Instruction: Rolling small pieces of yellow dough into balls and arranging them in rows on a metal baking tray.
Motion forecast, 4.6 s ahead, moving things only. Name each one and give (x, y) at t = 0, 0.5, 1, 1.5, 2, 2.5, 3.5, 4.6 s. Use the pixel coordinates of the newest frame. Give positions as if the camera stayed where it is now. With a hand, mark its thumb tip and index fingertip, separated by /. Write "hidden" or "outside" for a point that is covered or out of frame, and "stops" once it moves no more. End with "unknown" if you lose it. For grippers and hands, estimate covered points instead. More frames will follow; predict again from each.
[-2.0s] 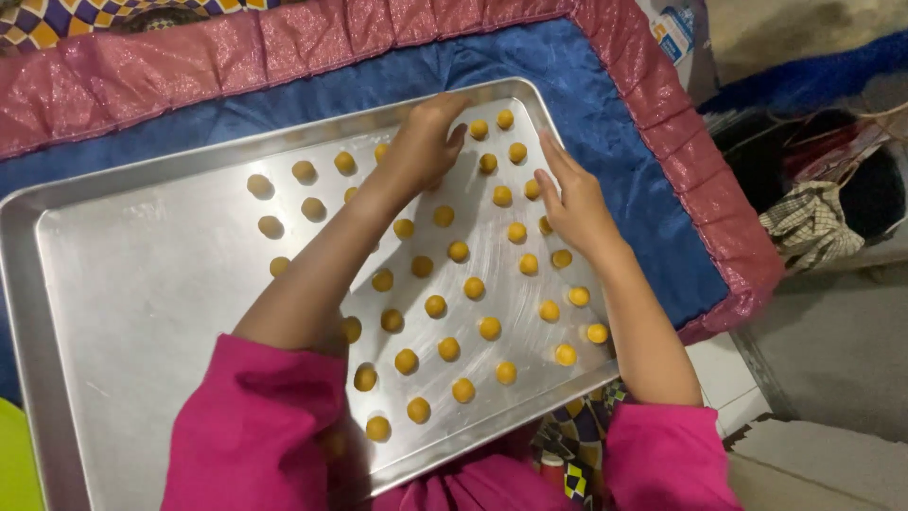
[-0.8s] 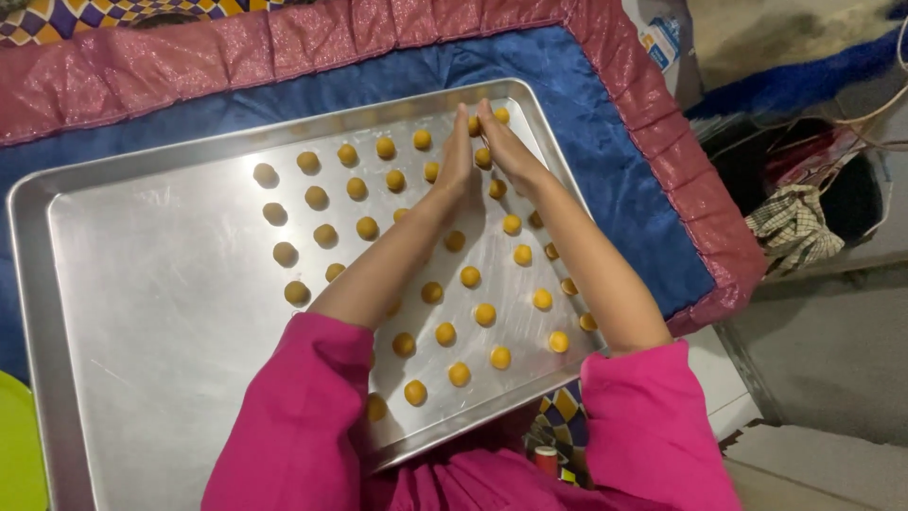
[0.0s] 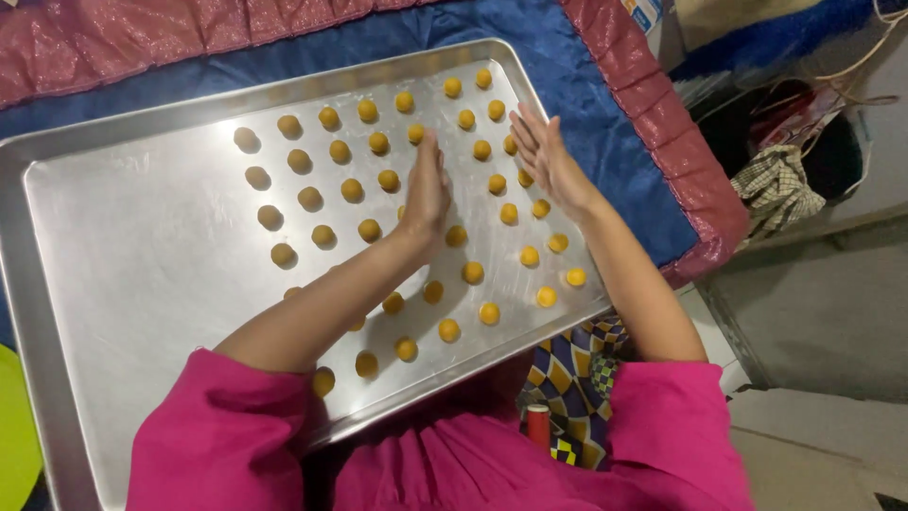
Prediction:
left hand: (426, 127)/(430, 136) (464, 127)/(465, 135) (447, 109)/(447, 109) (452, 116)/(461, 122) (428, 73)/(451, 86) (441, 65)/(450, 75) (419, 246)/(447, 244) (464, 286)/(453, 275)
right hand: (563, 113)/(521, 99) (500, 142)/(483, 130) (527, 82)/(491, 86) (485, 102)/(467, 105) (519, 91)/(486, 92) (504, 96)/(480, 97) (529, 203)/(509, 182) (528, 280)/(490, 254)

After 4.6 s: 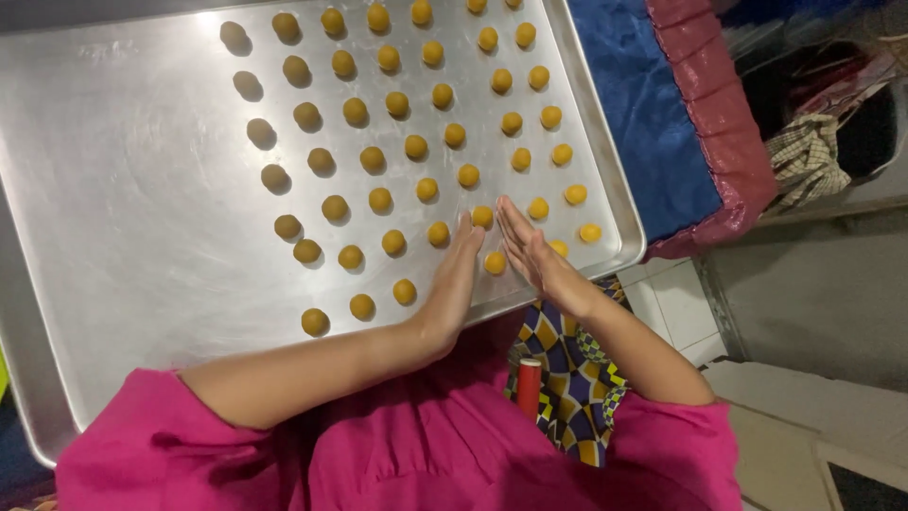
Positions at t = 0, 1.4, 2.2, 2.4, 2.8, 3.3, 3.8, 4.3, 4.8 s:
yellow dough ball: (454, 135) (456, 136) (462, 129) (464, 127) (467, 123) stops
left hand: (474, 222)/(462, 211) (440, 113)/(426, 110) (460, 111)/(445, 109) (465, 108)/(448, 104) (461, 84)/(448, 75) (433, 28)/(441, 21) (452, 31)/(468, 48) (502, 43)/outside (485, 38)/outside
right hand: (544, 225)/(503, 193) (491, 106)/(472, 96) (499, 105)/(469, 105) (503, 102)/(475, 101) (510, 78)/(488, 58) (470, 27)/(455, 28) (481, 26)/(451, 30) (567, 16)/outside (588, 21)/outside

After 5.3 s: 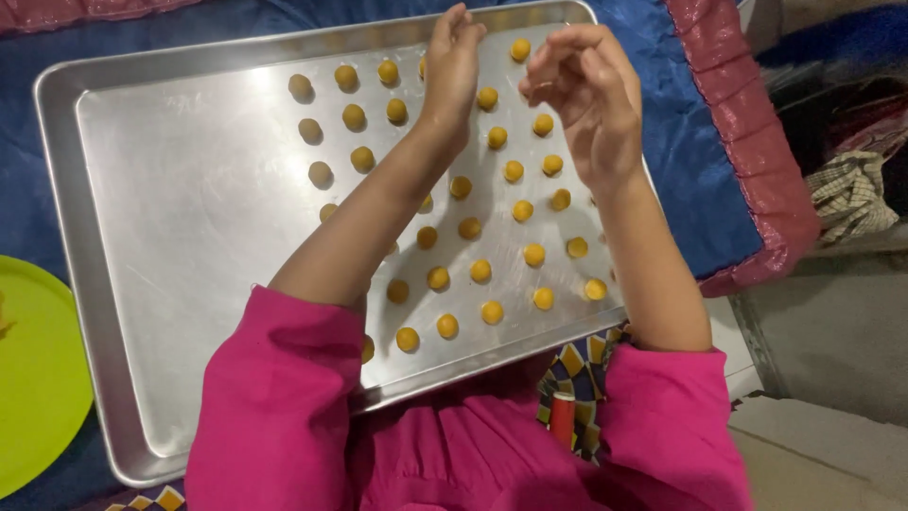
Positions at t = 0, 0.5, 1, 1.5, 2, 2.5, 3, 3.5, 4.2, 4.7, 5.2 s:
yellow dough ball: (487, 99) (487, 99) (487, 99) (487, 99) (487, 99) (487, 99) (479, 98) (487, 93) hidden hidden (461, 97)
left hand: (473, 35)/(461, 12) (460, 40)/(452, 39) (457, 30)/(454, 23) (463, 54)/(463, 55) (481, 84)/(475, 65) (485, 153)/(497, 114) (462, 117)/(477, 87) (481, 99)/(483, 101) (467, 51)/(461, 46) (482, 71)/(466, 73) (409, 226)/(421, 196)
right hand: (588, 63)/(560, 44) (526, 19)/(501, 23) (568, 4)/outside (531, 67)/(504, 77) (550, 68)/(533, 48) (532, 165)/(524, 148) (584, 63)/(567, 48) (587, 53)/(578, 37) (490, 51)/(476, 49) (505, 77)/(497, 70) (464, 160)/(452, 115)

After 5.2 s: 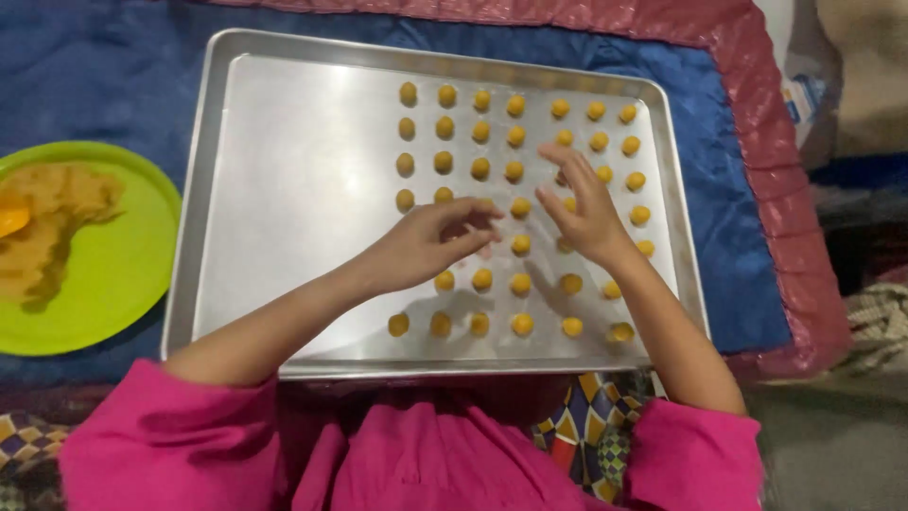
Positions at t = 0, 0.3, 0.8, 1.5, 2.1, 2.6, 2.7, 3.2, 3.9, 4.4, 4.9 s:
metal baking tray: (433, 203) (433, 203) (433, 203) (433, 203) (431, 214) (411, 203) stops
green plate with dough and spoon: (64, 247) (64, 247) (78, 240) (129, 82) stops
left hand: (484, 233)/(497, 213) (179, 289)/(205, 300) (111, 317)/(154, 313) (197, 125)/(208, 148) (214, 192)/(193, 193) (387, 164)/(389, 115) (429, 121)/(439, 92) (501, 83)/(502, 89) (520, 89)/(524, 90) (502, 149)/(491, 157) (513, 161)/(499, 165)
right hand: (539, 194)/(538, 155) (472, 351)/(448, 323) (433, 375)/(431, 364) (461, 374)/(444, 360) (413, 377)/(421, 375) (692, 183)/(676, 133) (691, 132)/(660, 96) (527, 92)/(506, 93) (549, 86)/(530, 87) (552, 156)/(532, 155) (542, 163)/(522, 161)

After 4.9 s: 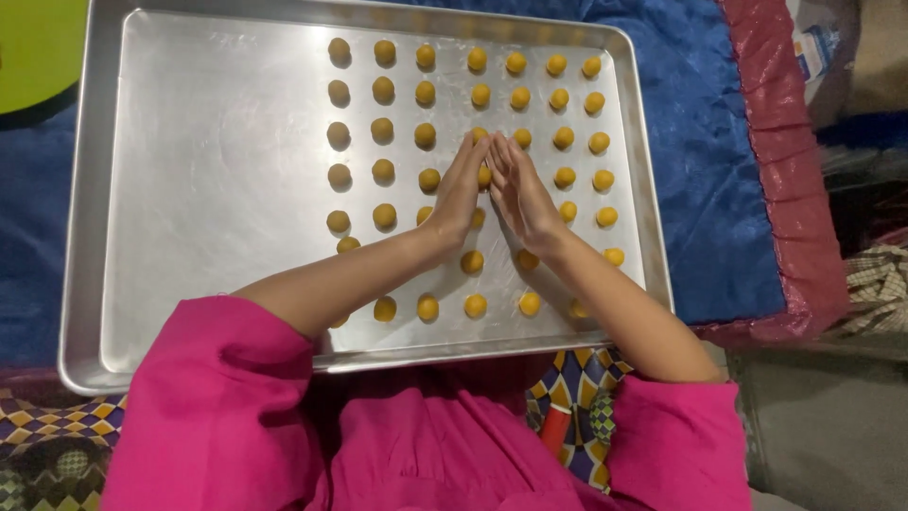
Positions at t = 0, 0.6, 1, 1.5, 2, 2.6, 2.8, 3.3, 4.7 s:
left hand: (484, 131)/(471, 133) (519, 135)/(513, 122) (535, 122)/(518, 125) (522, 182)/(508, 181) (538, 225)/(514, 210) (466, 214)/(460, 206) (469, 219)/(464, 209) (480, 214)/(462, 198) (475, 290)/(461, 253)
right hand: (517, 132)/(496, 128) (608, 105)/(570, 89) (556, 118)/(538, 117) (656, 166)/(613, 120) (556, 232)/(541, 199) (509, 233)/(491, 203) (505, 236)/(489, 207) (537, 215)/(516, 186) (536, 291)/(515, 240)

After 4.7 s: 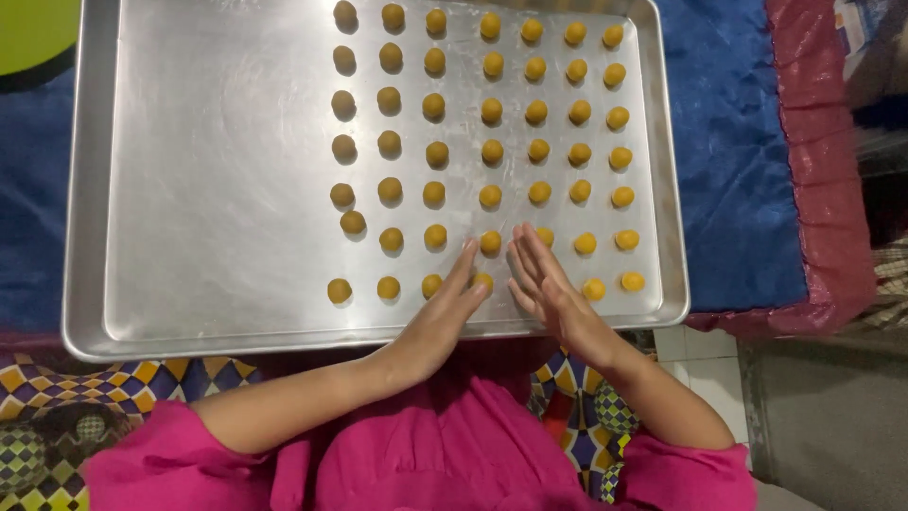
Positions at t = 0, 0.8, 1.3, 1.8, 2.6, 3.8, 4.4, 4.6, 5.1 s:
yellow dough ball: (436, 23) (436, 23) (436, 23) (436, 23) (436, 23) (452, 5) (451, 12) stops
left hand: (484, 270)/(470, 232) (493, 306)/(475, 240) (490, 294)/(481, 238) (423, 156)/(438, 123) outside outside (436, 66)/(436, 79) (446, 64)/(446, 74) (460, 59)/(457, 70)
right hand: (547, 275)/(527, 220) (537, 315)/(543, 236) (562, 295)/(559, 215) (521, 37)/(513, 28) outside outside (487, 82)/(476, 78) (487, 79)/(475, 75) (501, 75)/(485, 72)

